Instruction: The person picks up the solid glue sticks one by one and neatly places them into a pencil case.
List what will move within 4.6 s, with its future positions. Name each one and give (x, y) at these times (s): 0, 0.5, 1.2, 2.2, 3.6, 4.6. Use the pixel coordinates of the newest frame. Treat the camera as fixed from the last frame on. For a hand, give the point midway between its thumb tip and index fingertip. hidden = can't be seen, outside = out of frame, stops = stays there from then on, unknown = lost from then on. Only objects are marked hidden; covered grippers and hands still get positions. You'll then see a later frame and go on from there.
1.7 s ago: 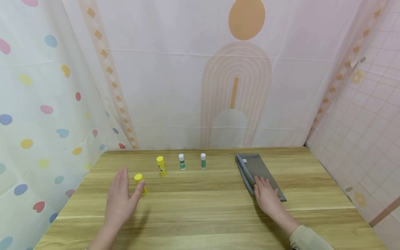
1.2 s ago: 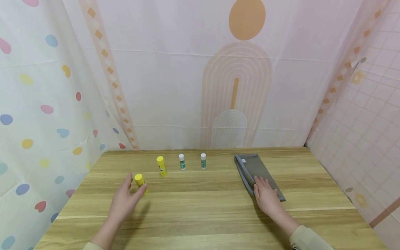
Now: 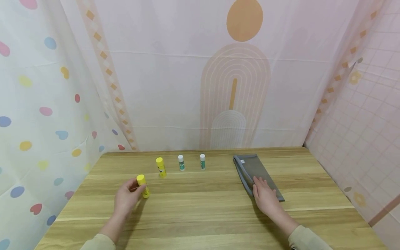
yellow glue stick: (144, 186) (153, 186) (170, 188) (196, 189) (234, 183) (243, 182)
left hand: (135, 181) (144, 181) (160, 182) (186, 182) (223, 176) (229, 174)

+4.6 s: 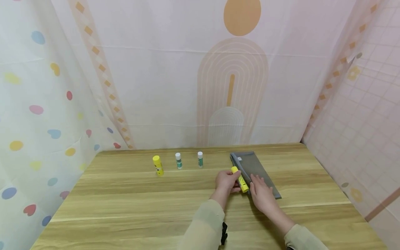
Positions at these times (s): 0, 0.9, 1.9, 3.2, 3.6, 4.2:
yellow glue stick: (241, 180) (252, 171) stops
left hand: (227, 172) (230, 169) (230, 171) (220, 169) (216, 167) (206, 162)

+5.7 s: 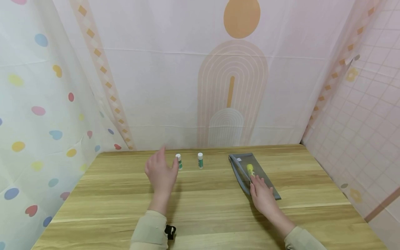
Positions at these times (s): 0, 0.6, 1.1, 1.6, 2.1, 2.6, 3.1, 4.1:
left hand: (162, 152) (151, 155) (147, 158) (150, 161) stops

